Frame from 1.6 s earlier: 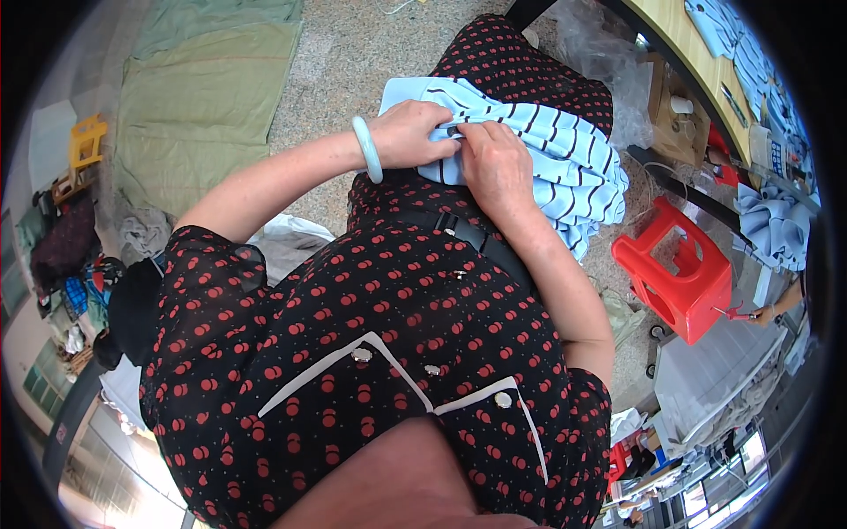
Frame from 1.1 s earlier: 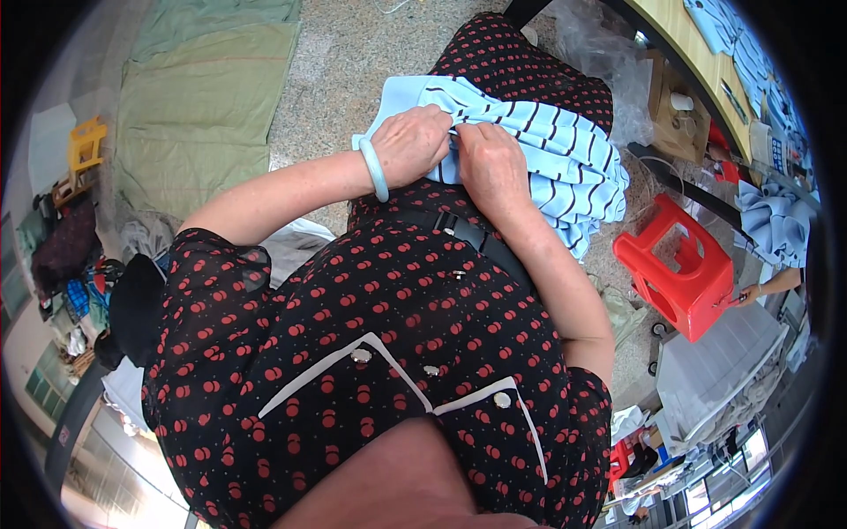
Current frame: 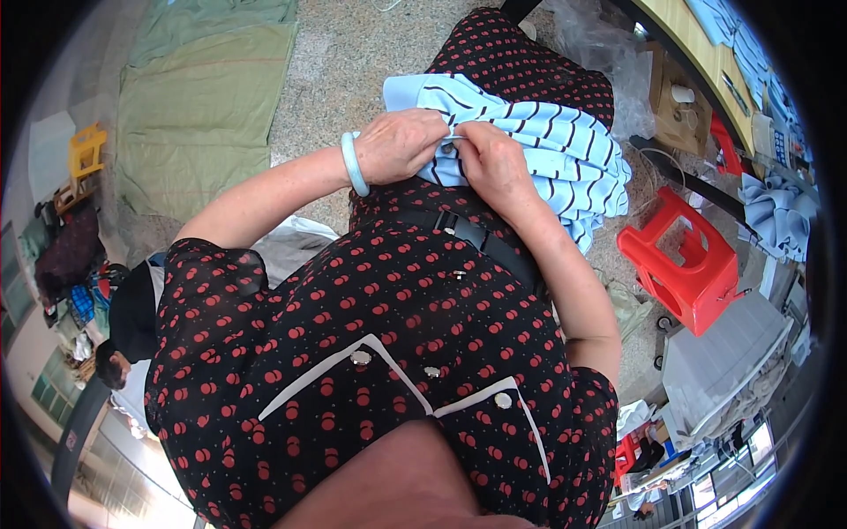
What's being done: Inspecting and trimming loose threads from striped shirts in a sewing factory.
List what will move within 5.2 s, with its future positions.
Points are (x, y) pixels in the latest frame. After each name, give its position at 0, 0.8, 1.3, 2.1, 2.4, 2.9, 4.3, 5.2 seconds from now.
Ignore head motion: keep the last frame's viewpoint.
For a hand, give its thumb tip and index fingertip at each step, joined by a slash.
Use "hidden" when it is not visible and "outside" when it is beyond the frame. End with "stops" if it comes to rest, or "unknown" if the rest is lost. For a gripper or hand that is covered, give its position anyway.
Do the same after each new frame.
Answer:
left hand: (433, 142)/(435, 135) (431, 139)/(425, 141) (475, 146)/(468, 129) (484, 130)/(472, 133) (482, 136)/(475, 144) (485, 140)/(471, 134) (472, 138)/(473, 134) (511, 155)/(511, 135)
right hand: (460, 142)/(459, 134) (458, 143)/(463, 137) (486, 169)/(491, 161) (496, 153)/(491, 143) (495, 151)/(494, 141) (501, 148)/(499, 132) (497, 143)/(495, 135) (521, 171)/(525, 163)

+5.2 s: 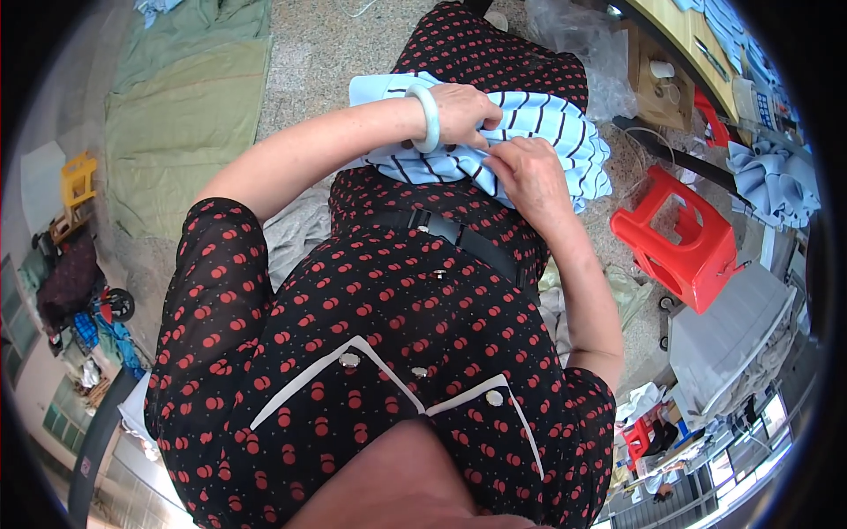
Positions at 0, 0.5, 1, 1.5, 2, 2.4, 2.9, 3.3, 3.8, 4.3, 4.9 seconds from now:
light blue striped shirt: (510, 127) (513, 122) (512, 120) (514, 119) (510, 119) (512, 118) (506, 119) (501, 123) (494, 137) (501, 156) (505, 156)
left hand: (483, 147)/(482, 127) (492, 130)/(492, 120) (498, 130)/(487, 127) (498, 129)/(489, 132) (496, 138)/(487, 128) (490, 132)/(483, 127) (480, 136)/(480, 128) (463, 142)/(466, 137) (468, 136)/(468, 134) (503, 155)/(500, 148) (522, 144)/(511, 138)
right hand: (493, 162)/(497, 153) (506, 153)/(506, 146) (506, 156)/(502, 145) (510, 148)/(510, 136) (515, 140)/(512, 126) (511, 140)/(507, 126) (507, 142)/(506, 134) (487, 150)/(488, 142) (518, 158)/(514, 145) (520, 165)/(519, 156) (537, 160)/(530, 148)

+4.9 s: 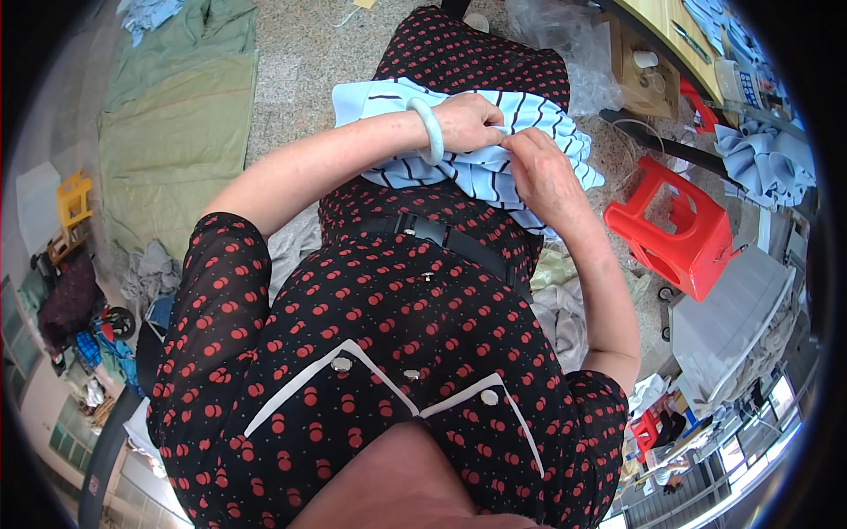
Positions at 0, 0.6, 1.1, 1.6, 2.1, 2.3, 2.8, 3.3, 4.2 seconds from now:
light blue striped shirt: (487, 156) (488, 155) (493, 119) (471, 125) (488, 148) (488, 151) (486, 157) (481, 166) (490, 141)
left hand: (503, 143)/(493, 138) (503, 138)/(487, 145) (503, 150)/(487, 137) (492, 148)/(486, 140) (483, 134)/(481, 129) (487, 137)/(482, 133) (490, 137)/(488, 130) (495, 153)/(490, 152) (490, 160)/(488, 154)
right hand: (518, 158)/(510, 146) (517, 153)/(513, 144) (519, 152)/(512, 140) (517, 152)/(508, 140) (513, 139)/(507, 125) (515, 132)/(515, 120) (513, 144)/(510, 130) (510, 155)/(505, 148) (507, 171)/(503, 161)

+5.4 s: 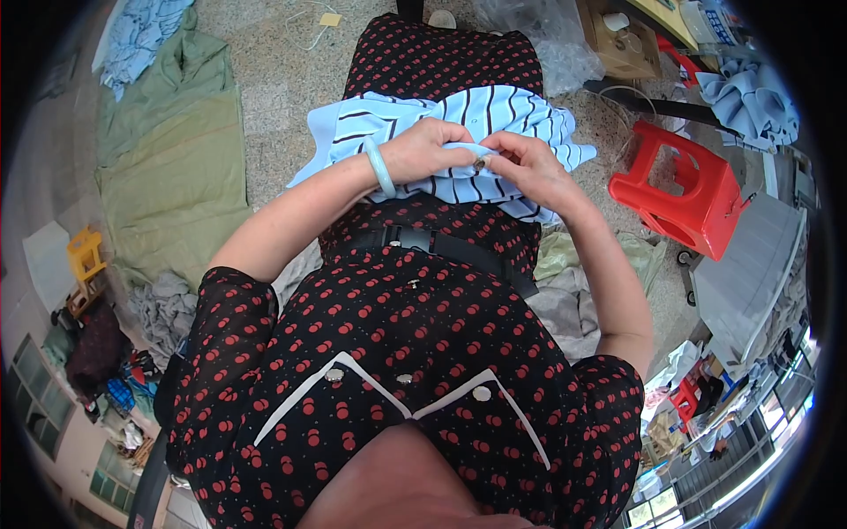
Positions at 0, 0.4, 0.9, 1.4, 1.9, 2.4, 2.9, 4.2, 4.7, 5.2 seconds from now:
light blue striped shirt: (463, 132) (477, 145) (486, 108) hidden hidden hidden hidden hidden hidden hidden
left hand: (471, 161)/(470, 162) (463, 159)/(465, 112) (451, 90)/(468, 86) unknown
right hand: (489, 161)/(480, 156) (518, 153)/(511, 132) (588, 88)/(579, 56) (560, 25)/(549, 20) unknown

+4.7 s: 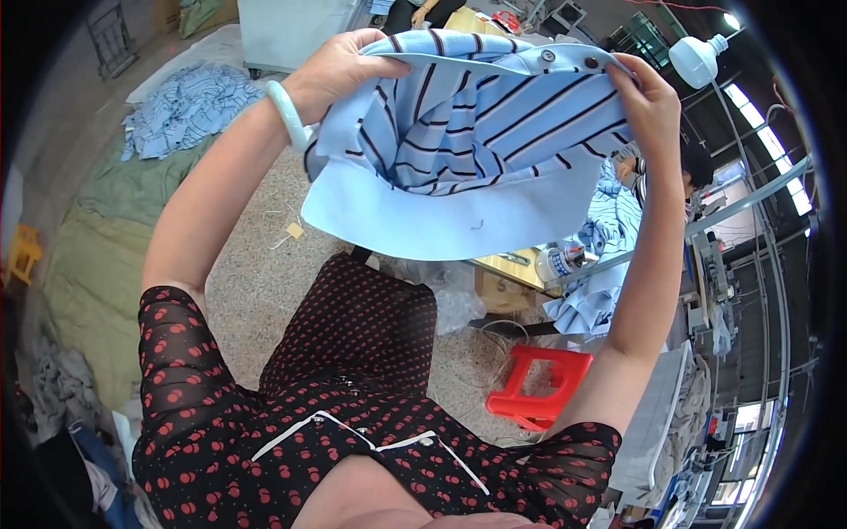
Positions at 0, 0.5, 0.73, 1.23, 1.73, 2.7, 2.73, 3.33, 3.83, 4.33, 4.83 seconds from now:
light blue striped shirt: (463, 139) (425, 159) (440, 186) (442, 214) (375, 308) (368, 302) (366, 300) (320, 326) (313, 336) (303, 333) (292, 336)
left hand: (406, 68)/(402, 62) (358, 100)/(353, 98) (352, 98)/(352, 95) (341, 160)/(343, 155) (345, 330)/(346, 350) (332, 270)/(343, 285) (340, 283)/(349, 293) (346, 303)/(348, 293) (349, 302)/(348, 299) (356, 327)/(362, 316) (336, 316)/(342, 310)
right hand: (612, 70)/(614, 54) (561, 87)/(555, 87) (603, 92)/(584, 80) (577, 95)/(568, 97) (393, 145)/(392, 140) (374, 260)/(371, 255) (367, 261)/(364, 255) (201, 401)/(205, 398) (213, 426)/(209, 431) (208, 412)/(208, 416) (209, 409)/(214, 410)

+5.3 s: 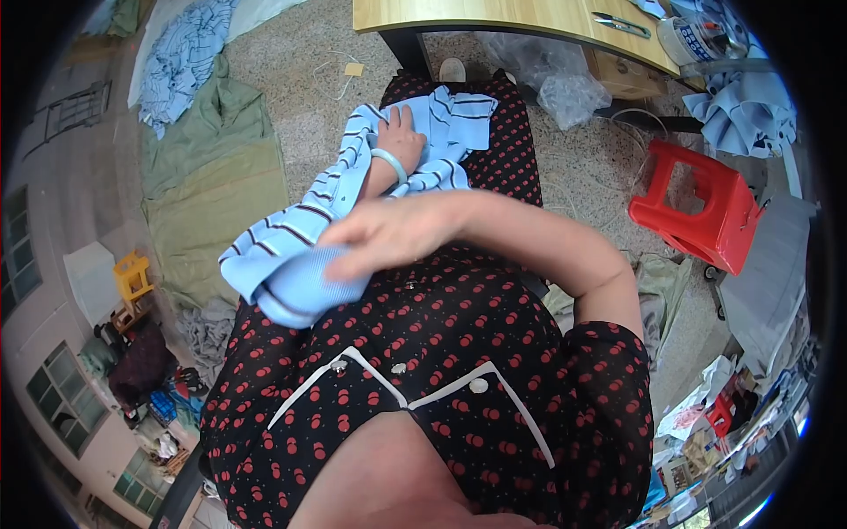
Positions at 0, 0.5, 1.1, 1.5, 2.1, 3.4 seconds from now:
light blue striped shirt: (347, 205) (354, 206) (366, 190) (361, 201) (357, 203) (339, 143)
left hand: (415, 148)/(416, 148) (422, 156)/(421, 158) (423, 141)/(426, 138) (402, 137)/(392, 131) (399, 128)/(393, 122) (409, 46)/(393, 43)
right hand: (336, 267)/(334, 264) (484, 125)/(491, 97) (487, 119)/(489, 100) (457, 106)/(448, 99) (425, 124)/(407, 120) (317, 232)/(308, 162)

